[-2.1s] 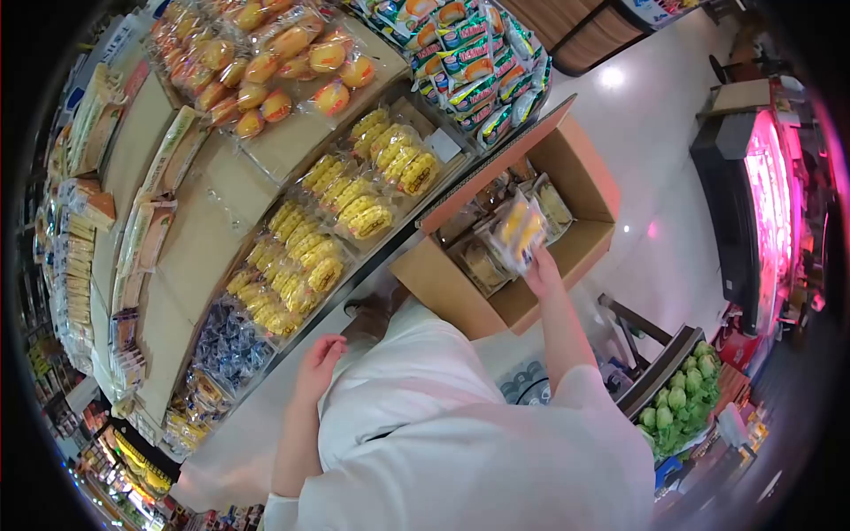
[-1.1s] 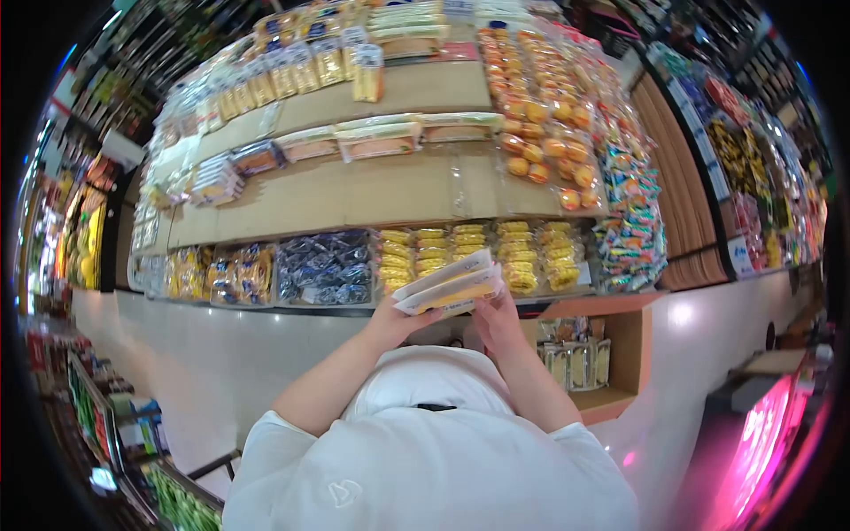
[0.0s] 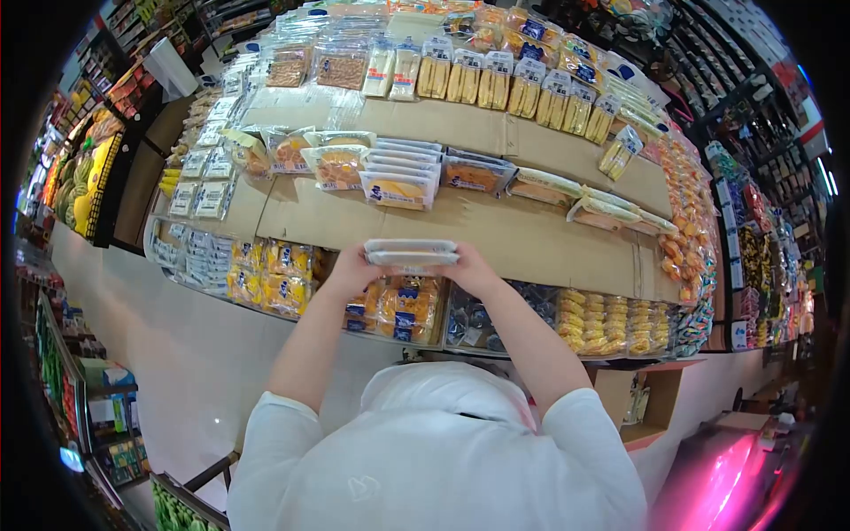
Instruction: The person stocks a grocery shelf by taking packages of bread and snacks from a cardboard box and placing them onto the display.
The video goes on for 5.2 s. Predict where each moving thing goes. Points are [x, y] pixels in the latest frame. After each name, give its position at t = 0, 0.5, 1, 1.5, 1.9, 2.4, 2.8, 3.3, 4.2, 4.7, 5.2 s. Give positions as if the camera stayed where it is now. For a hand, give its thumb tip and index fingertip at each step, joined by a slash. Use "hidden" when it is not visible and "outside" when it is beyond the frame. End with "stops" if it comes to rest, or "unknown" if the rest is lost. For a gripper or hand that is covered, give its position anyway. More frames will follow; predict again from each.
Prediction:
white-edged yellow cake packs: [412, 254] [398, 205] stops
pale green sandwich bread packs: hidden hidden hidden hidden hidden hidden hidden [637, 403] [637, 399] [633, 415] [676, 371]
left hand: [396, 270]/[396, 248] [378, 212]/[362, 194] [386, 226]/[400, 220] [377, 213]/[393, 205] [419, 299]/[430, 298] [578, 364]/[597, 368] [635, 382]/[647, 382] [634, 376]/[642, 375] [634, 378]/[642, 376] [629, 377]/[637, 375] [664, 379]/[670, 333]
right hand: [428, 271]/[426, 248] [410, 216]/[424, 191] [419, 222]/[411, 224] [410, 225]/[403, 215] [543, 372]/[536, 370] [620, 420]/[630, 419] [627, 409]/[625, 408] [619, 397]/[621, 386] [635, 419]/[629, 410] [646, 422]/[644, 412] [692, 384]/[688, 363]

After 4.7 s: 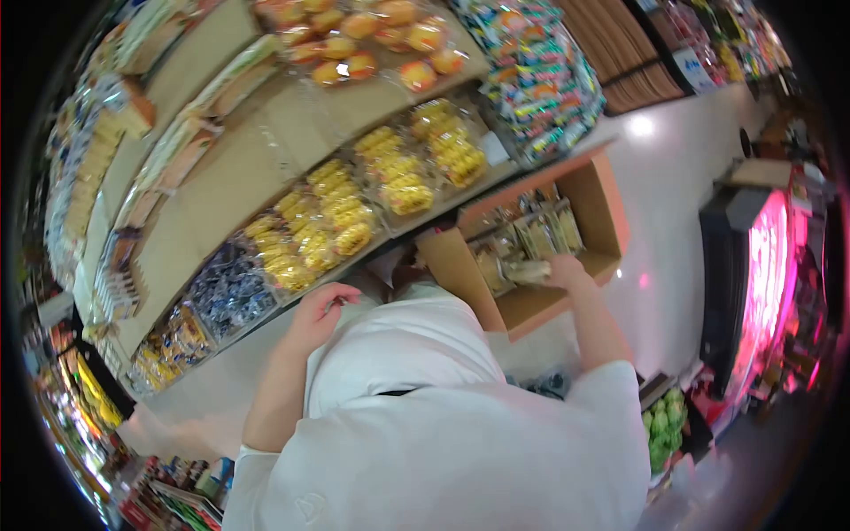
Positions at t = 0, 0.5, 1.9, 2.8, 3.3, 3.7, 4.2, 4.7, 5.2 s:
pale green sandwich bread packs: [527, 272] [392, 277] [190, 173] stops
pale green sandwich bread packs: hidden hidden hidden hidden [509, 261] [500, 259] [529, 289] [231, 281] [138, 255]
left hand: [337, 307]/[357, 294] [323, 332]/[281, 247] [160, 212]/[170, 210] [236, 298]/[249, 289] [335, 321]/[344, 312] [338, 326]/[343, 318] [320, 316]/[327, 309] [232, 359]/[195, 297] [137, 288]/[125, 276]
right hand: [549, 279]/[543, 262] [422, 308]/[397, 257] [174, 204]/[180, 211] [535, 258]/[509, 265] [493, 269]/[508, 261] [483, 280]/[494, 275] [538, 307]/[530, 280] [215, 329]/[208, 270] [137, 281]/[144, 271]

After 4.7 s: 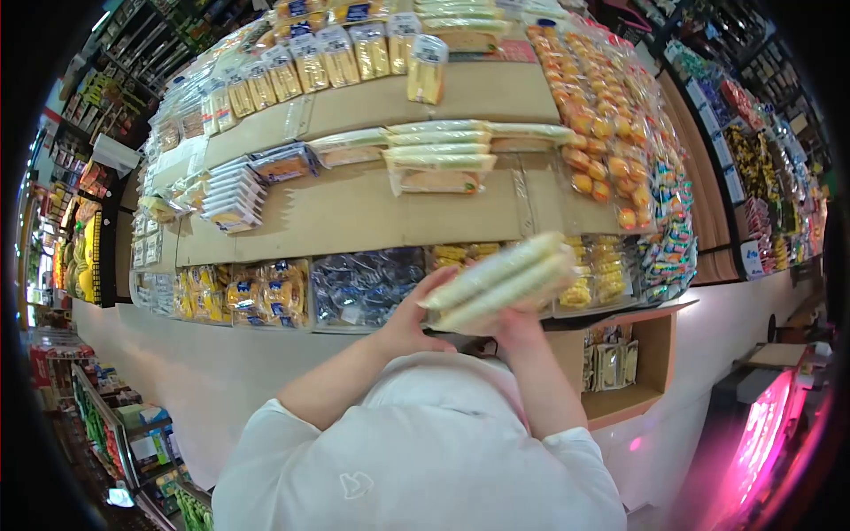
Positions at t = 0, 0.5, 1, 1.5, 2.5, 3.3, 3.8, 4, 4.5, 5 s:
pale green sandwich bread packs: [499, 284] [319, 188] [343, 166] stops
pale green sandwich bread packs: hidden hidden hidden hidden hidden [620, 365] [609, 350] [606, 351] [619, 372] [641, 327]
left hand: [455, 348]/[449, 274] [303, 215]/[290, 194] [317, 181]/[304, 167] [318, 186]/[329, 183] [377, 329]/[390, 330] [564, 350]/[571, 349] [558, 351]/[565, 350] [555, 354]/[562, 351] [556, 353]/[562, 350] [630, 343]/[650, 295]
right hand: [505, 313]/[491, 263] [321, 210]/[324, 207] [342, 185]/[337, 190] [341, 173]/[340, 185] [546, 392]/[539, 387] [605, 371]/[605, 370] [602, 347]/[602, 339] [600, 353]/[599, 344] [627, 376]/[627, 367] [659, 349]/[661, 318]

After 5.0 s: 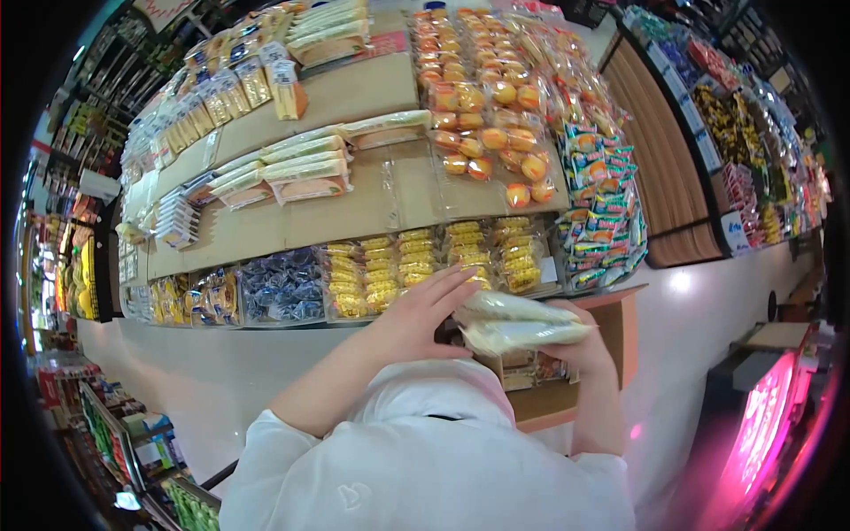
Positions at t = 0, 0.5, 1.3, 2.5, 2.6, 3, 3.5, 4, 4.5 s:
pale green sandwich bread packs: [521, 323] [422, 233] [390, 142] stops
pale green sandwich bread packs: [516, 379] [516, 379] [516, 379] [516, 379] [516, 379] [516, 379] [511, 381] [512, 377] [556, 392]
left hand: [463, 343]/[480, 286] [391, 262]/[399, 202] [356, 151]/[352, 126] [304, 212]/[324, 204] [312, 242]/[337, 236] [441, 347]/[452, 343] [441, 370]/[454, 361] [437, 371]/[448, 363] [427, 358]/[438, 347]
right hand: [536, 351]/[540, 312] [431, 250]/[430, 218] [383, 175]/[376, 179] [424, 234]/[407, 230] [505, 288]/[487, 284] [549, 367]/[546, 366] [521, 375]/[540, 367] [513, 382]/[524, 371] [568, 399]/[574, 381]

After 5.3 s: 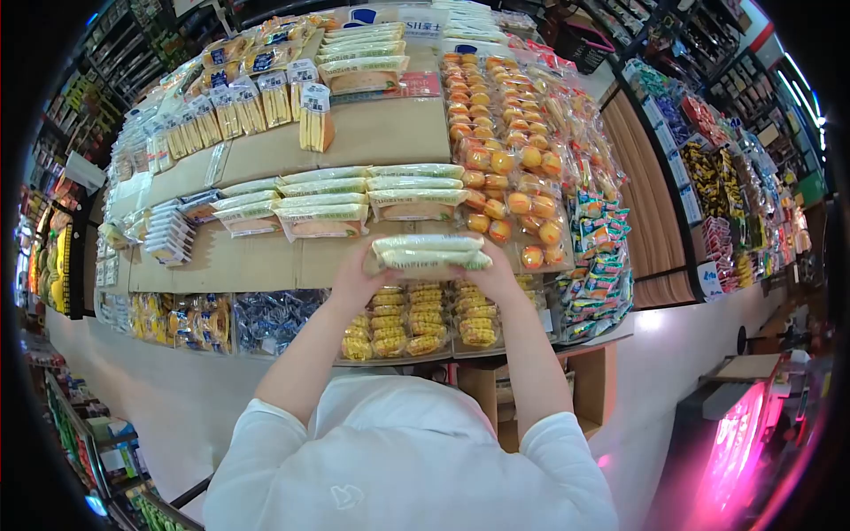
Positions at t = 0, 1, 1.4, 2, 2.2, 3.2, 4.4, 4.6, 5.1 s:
pale green sandwich bread packs: [429, 254] [423, 224] stops
pale green sandwich bread packs: [502, 394] [502, 394] [502, 394] [502, 394] [502, 394] [500, 390] [427, 345] [323, 297] [228, 247]
left hand: [398, 271]/[382, 238] [402, 272]/[419, 263] [389, 242]/[412, 229] [396, 305]/[412, 299] [423, 342]/[441, 340] [437, 396]/[454, 394] [378, 395]/[381, 334] [305, 335]/[288, 288] [216, 270]/[207, 245]
right hand: [450, 271]/[457, 241] [458, 238]/[463, 228] [426, 223]/[412, 237] [555, 376]/[542, 381] [572, 403]/[562, 403] [503, 387]/[496, 391] [426, 361]/[437, 334] [319, 319]/[328, 295] [250, 262]/[263, 242]

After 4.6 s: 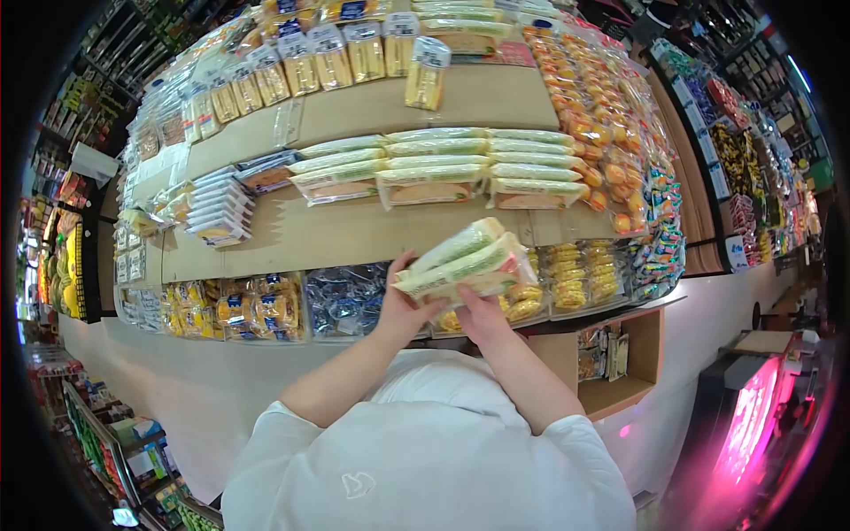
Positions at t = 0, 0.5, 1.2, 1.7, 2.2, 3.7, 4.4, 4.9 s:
pale green sandwich bread packs: [464, 263] [318, 216] [340, 196] stops
pale green sandwich bread packs: [619, 354] [619, 354] [619, 354] [619, 354] [619, 354] [620, 355] [638, 361] [597, 346]
left hand: [446, 307]/[416, 256] [299, 244]/[284, 215] [303, 213]/[285, 195] [314, 224]/[330, 218] [345, 290]/[356, 283] [576, 362]/[585, 360] [578, 367]/[589, 362] [587, 361]/[591, 305]
right hand: [459, 288]/[462, 262] [355, 231]/[364, 207] [342, 226]/[335, 222] [342, 215]/[337, 215] [472, 342]/[457, 326] [627, 357]/[619, 353] [650, 365]/[641, 349] [602, 366]/[589, 333]

